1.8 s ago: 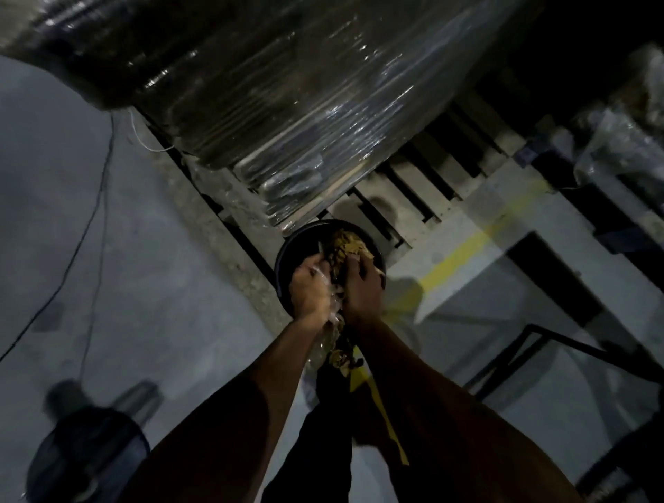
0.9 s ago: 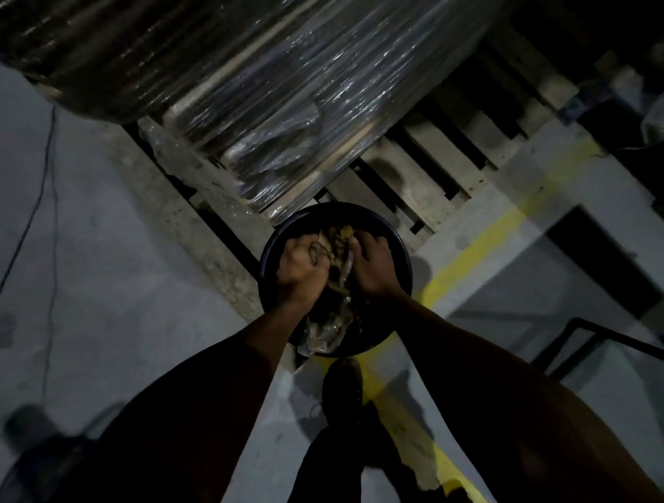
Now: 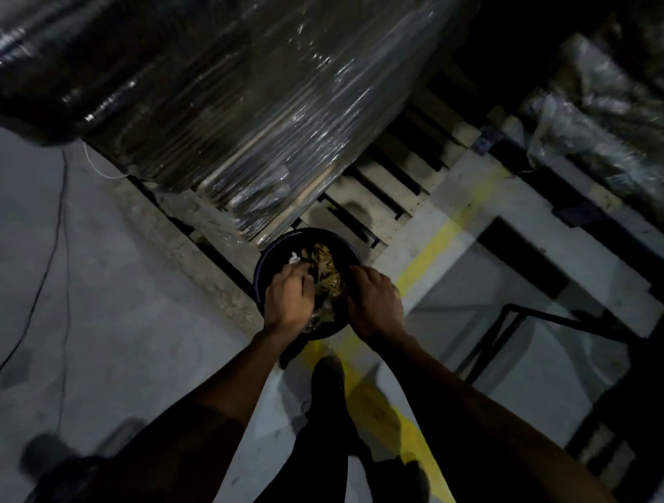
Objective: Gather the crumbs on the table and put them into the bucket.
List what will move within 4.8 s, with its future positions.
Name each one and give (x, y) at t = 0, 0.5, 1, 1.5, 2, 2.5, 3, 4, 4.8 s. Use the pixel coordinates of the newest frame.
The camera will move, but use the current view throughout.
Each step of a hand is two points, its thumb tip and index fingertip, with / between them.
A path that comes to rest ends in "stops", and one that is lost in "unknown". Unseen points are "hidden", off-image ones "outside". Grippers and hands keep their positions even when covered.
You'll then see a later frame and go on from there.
left hand: (307, 277)/(305, 269) (405, 319)/(403, 294) outside outside outside outside outside outside outside
right hand: (345, 289)/(349, 270) (488, 367)/(493, 324) outside outside outside outside outside outside outside

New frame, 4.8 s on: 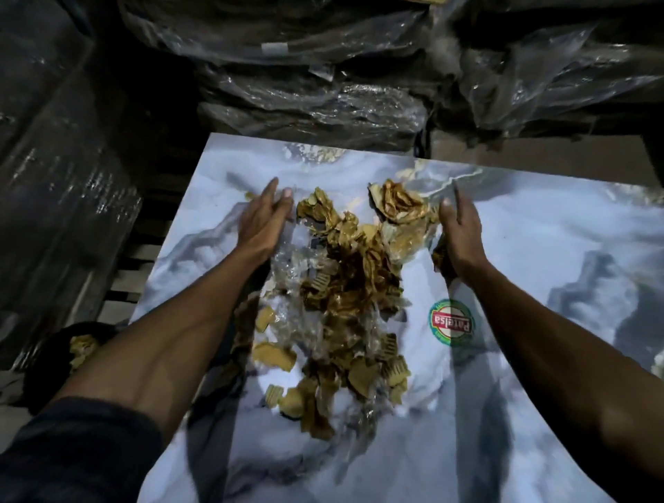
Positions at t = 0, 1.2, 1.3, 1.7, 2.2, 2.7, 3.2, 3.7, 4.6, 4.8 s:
large heap of cardboard and plastic scraps: (340, 280) (326, 341) (328, 343) (328, 347) (325, 348) (322, 357) (326, 352) (334, 318) (335, 279) (330, 280)
clump of crumpled brown cardboard: (399, 204) (399, 204) (399, 204) (374, 278) (380, 267) stops
left hand: (288, 188)/(276, 178) (305, 254)/(302, 237) (301, 256)/(299, 240) (274, 281)/(283, 264) (226, 364)/(231, 335) (298, 492)/(259, 383) (269, 398)/(234, 330) (320, 363)/(300, 286) (322, 305)/(320, 278) (312, 304)/(312, 274)
right hand: (445, 200)/(454, 186) (384, 218)/(397, 210) (376, 218)/(385, 224) (394, 282)/(394, 289) (406, 377)/(421, 355) (395, 421)/(416, 398) (416, 389)/(449, 361) (372, 334)/(401, 309) (350, 306)/(357, 279) (345, 305)/(353, 275)

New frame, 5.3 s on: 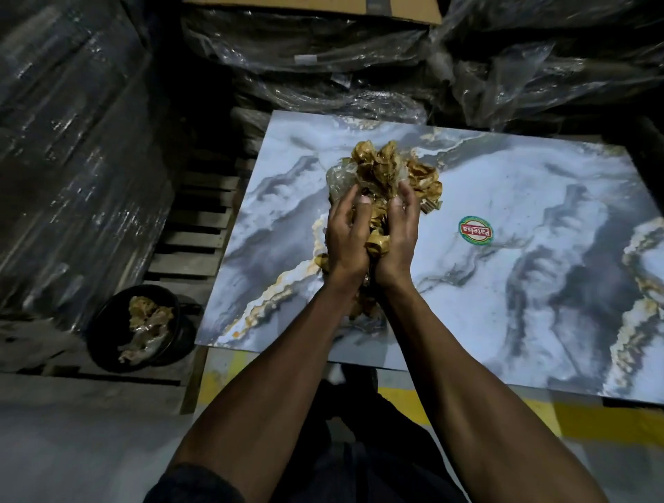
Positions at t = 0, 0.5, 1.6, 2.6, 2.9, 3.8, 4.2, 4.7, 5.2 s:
large heap of cardboard and plastic scraps: (373, 192) (314, 154) (51, 256) (126, 316) (127, 321) (134, 323) stops
left hand: (367, 197)/(357, 185) (310, 162)/(299, 150) (35, 264)/(42, 262) (95, 312)/(111, 315) (116, 314)/(113, 317) (101, 304)/(100, 307) (98, 269)/(108, 269) (179, 294)/(183, 281) (285, 293)/(280, 265)
right hand: (396, 200)/(399, 181) (337, 158)/(335, 139) (34, 244)/(55, 243) (123, 301)/(124, 297) (121, 302)/(124, 301) (117, 284)/(126, 280) (119, 270)/(142, 261) (226, 320)/(245, 292) (356, 319)/(381, 301)

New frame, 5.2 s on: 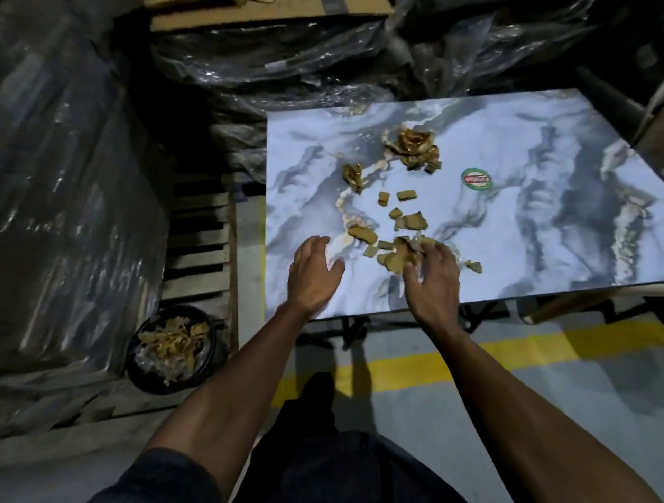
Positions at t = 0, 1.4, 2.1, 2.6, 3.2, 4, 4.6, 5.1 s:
handful of cardboard bits and plastic: (394, 247) (365, 198) (392, 205) (400, 217) (404, 226) (403, 213) (407, 210) (399, 207)
clump of crumpled brown cardboard: (415, 147) (415, 147) (405, 145) (415, 181) (428, 191) (437, 177) (427, 173) (432, 190)
left hand: (338, 257)/(326, 237) (354, 165)/(349, 171) (389, 175)/(372, 176) (394, 177)/(385, 190) (371, 205)/(354, 197) (393, 209)/(377, 200) (432, 233)/(395, 182) (411, 210)/(392, 182)
right hand: (409, 263)/(422, 247) (385, 227)/(370, 208) (410, 139)/(402, 133) (416, 180)/(412, 172) (446, 198)/(454, 185) (417, 247)/(412, 221) (421, 188)/(420, 155) (431, 201)/(431, 191)

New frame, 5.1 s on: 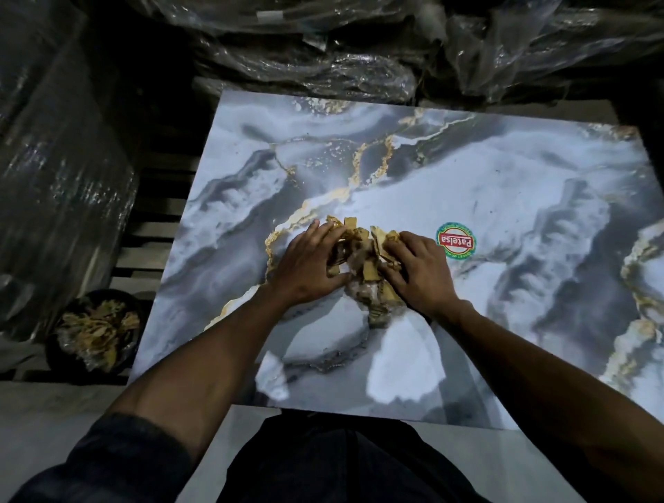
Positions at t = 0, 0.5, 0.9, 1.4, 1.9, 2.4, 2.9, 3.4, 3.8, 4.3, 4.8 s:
handful of cardboard bits and plastic: (348, 257) (357, 264) (361, 257) (338, 245) (309, 262) (312, 265) (289, 251) (299, 245) (315, 251) (316, 255) (290, 243)
clump of crumpled brown cardboard: (388, 249) (417, 243) (422, 266) (406, 253) (370, 240) (381, 234) (344, 237) (346, 244) (359, 240) (377, 206) (365, 227)
left hand: (352, 273)/(342, 225) (375, 307)/(372, 231) (376, 291)/(376, 251) (334, 249)/(339, 229) (304, 269)/(300, 258) (324, 287)/(311, 260) (282, 251)/(285, 244) (285, 245)/(296, 234) (314, 244)/(310, 245) (304, 258)/(306, 252) (297, 238)/(291, 236)
right hand: (384, 263)/(391, 246) (427, 236)/(421, 241) (432, 272)/(436, 263) (402, 257)/(415, 244) (349, 273)/(370, 247) (382, 235)/(387, 242) (344, 233)/(353, 227) (349, 268)/(353, 247) (361, 256)/(361, 234) (372, 211)/(373, 203) (367, 235)/(374, 220)

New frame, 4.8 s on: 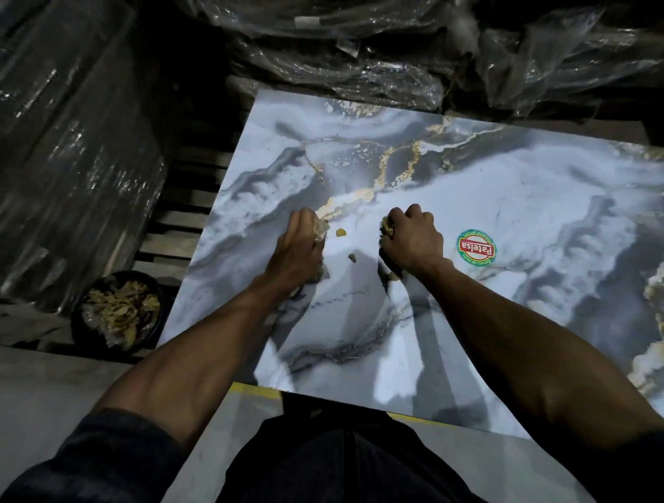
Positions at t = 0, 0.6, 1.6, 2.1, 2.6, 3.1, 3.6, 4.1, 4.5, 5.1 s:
handful of cardboard bits and plastic: (315, 236) (304, 248) (323, 244) (343, 236) (334, 229) (273, 251) (221, 275) (138, 279) (37, 326) (74, 321)
clump of crumpled brown cardboard: (388, 227) (407, 259) (393, 272) (409, 247) (396, 248) (344, 265) (318, 266) (216, 250) (67, 262) (100, 291)
left hand: (322, 232)/(316, 229) (313, 245)/(301, 233) (331, 249)/(322, 239) (343, 243)/(343, 232) (335, 232)/(337, 219) (281, 241)/(275, 233) (228, 263)/(220, 251) (131, 259)/(123, 257) (29, 307)/(41, 309) (69, 310)/(70, 314)
right hand: (389, 236)/(396, 222) (401, 268)/(409, 258) (391, 279)/(398, 273) (399, 256)/(401, 248) (386, 262)/(389, 252) (342, 277)/(348, 258) (321, 279)/(327, 280) (209, 242)/(215, 246) (61, 259)/(58, 260) (99, 292)/(98, 291)

